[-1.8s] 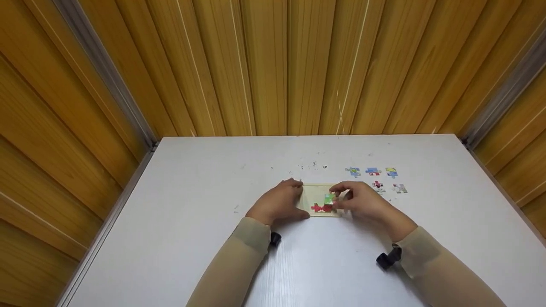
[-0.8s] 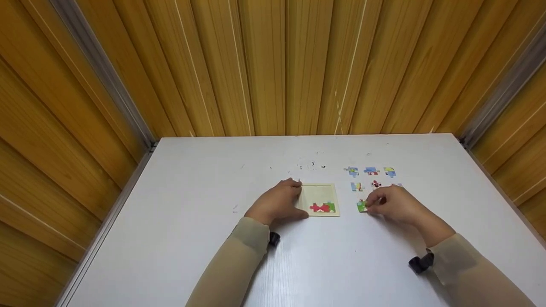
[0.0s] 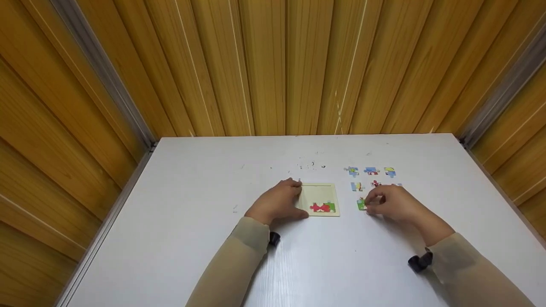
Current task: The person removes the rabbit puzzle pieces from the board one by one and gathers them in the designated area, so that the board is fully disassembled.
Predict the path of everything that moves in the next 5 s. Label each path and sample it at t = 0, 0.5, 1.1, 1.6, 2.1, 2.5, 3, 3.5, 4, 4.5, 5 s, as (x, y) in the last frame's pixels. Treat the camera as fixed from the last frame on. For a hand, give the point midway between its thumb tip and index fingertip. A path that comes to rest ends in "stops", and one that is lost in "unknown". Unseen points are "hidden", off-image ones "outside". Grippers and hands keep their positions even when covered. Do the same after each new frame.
red puzzle piece: (319, 208) (319, 208) (319, 208) (319, 208) (318, 208) (319, 208) (318, 208) (324, 206) (352, 202) (379, 202) (384, 203)
right hand: (370, 211) (353, 207) (324, 203) (321, 207) (321, 212) (322, 211) (321, 210) (327, 209) (354, 204) (381, 205) (386, 206)

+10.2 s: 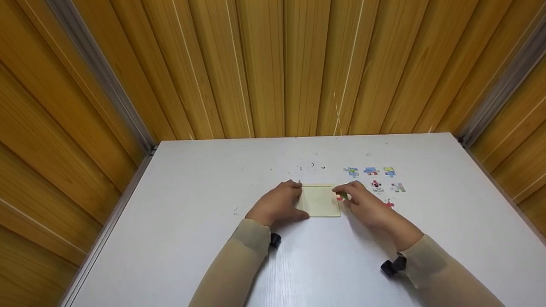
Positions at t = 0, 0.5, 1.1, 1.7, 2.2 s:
green and red corner puzzle piece: (342, 196) (372, 196) (394, 196) (408, 199) (407, 204)
right hand: (342, 199) (372, 200) (396, 199) (410, 201) (408, 208)

